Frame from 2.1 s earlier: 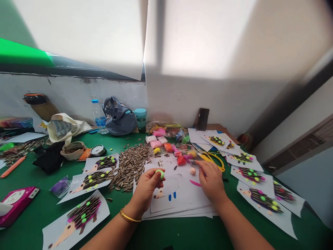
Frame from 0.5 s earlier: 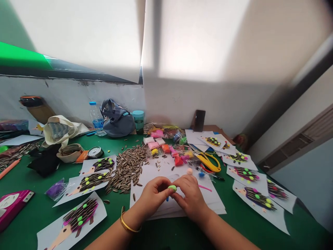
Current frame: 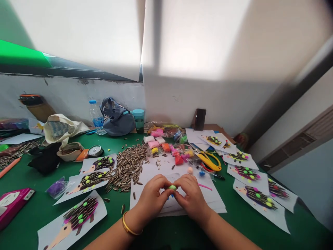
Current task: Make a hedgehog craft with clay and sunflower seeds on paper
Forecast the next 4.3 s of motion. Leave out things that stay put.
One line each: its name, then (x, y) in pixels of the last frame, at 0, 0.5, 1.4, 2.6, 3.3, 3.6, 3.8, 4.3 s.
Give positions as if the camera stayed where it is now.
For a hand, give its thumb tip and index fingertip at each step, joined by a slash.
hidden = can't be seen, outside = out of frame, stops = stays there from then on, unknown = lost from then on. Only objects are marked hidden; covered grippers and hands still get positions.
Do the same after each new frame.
left hand: (173, 189)/(171, 191) (173, 187)/(174, 180) (171, 185)/(174, 181) (172, 186)/(173, 187) (173, 185)/(172, 185) (172, 184)/(171, 186) (173, 185)/(171, 184) (174, 187)/(173, 186)

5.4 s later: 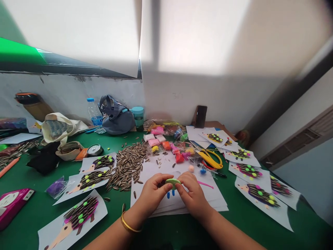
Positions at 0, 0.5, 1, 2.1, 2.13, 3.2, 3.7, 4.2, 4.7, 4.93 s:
light green clay piece: (173, 182) (172, 184) (175, 187) (175, 186) stops
right hand: (176, 184)/(175, 189) (174, 186)/(175, 191) (174, 188)/(175, 194) (174, 188)/(174, 191) (173, 188)/(173, 190) (172, 190)/(174, 194) (175, 189)/(176, 195) (176, 188)/(178, 195) (175, 189)/(178, 196) (174, 190)/(175, 194)

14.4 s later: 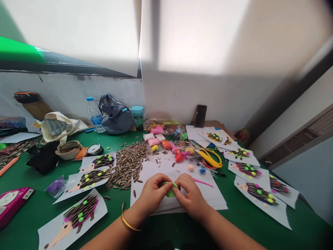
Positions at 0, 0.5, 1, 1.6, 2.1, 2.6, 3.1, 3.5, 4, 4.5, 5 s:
light green clay piece: (172, 190) (169, 184) (171, 182) (174, 185) (173, 188) (172, 191) (174, 184) (176, 182) (176, 186) (174, 188) (174, 191)
right hand: (173, 188)/(177, 194) (176, 185)/(175, 191) (173, 186)/(174, 188) (174, 187)/(175, 191) (173, 188)/(175, 193) (174, 188)/(178, 196) (176, 186)/(176, 190) (178, 183)/(177, 188) (177, 184)/(177, 189) (174, 187)/(176, 193) (172, 190)/(174, 196)

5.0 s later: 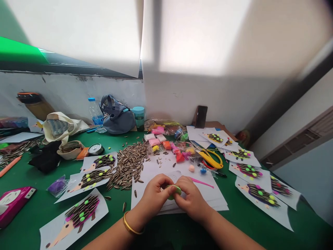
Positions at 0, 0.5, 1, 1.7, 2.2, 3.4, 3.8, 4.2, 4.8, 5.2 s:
left hand: (176, 185)/(173, 186) (171, 180)/(171, 186) (173, 182)/(173, 184) (175, 185)/(173, 183) (174, 184)/(171, 185) (174, 182)/(171, 183) (174, 183)/(171, 184) (175, 184)/(173, 182) (175, 184)/(171, 187) (176, 187)/(174, 188)
right hand: (173, 191)/(175, 196) (175, 191)/(177, 197) (176, 189)/(178, 195) (177, 189)/(179, 195) (174, 191)/(176, 194) (175, 188)/(175, 191) (176, 187)/(175, 191) (174, 187)/(174, 192) (177, 185)/(177, 187) (178, 184)/(178, 188)

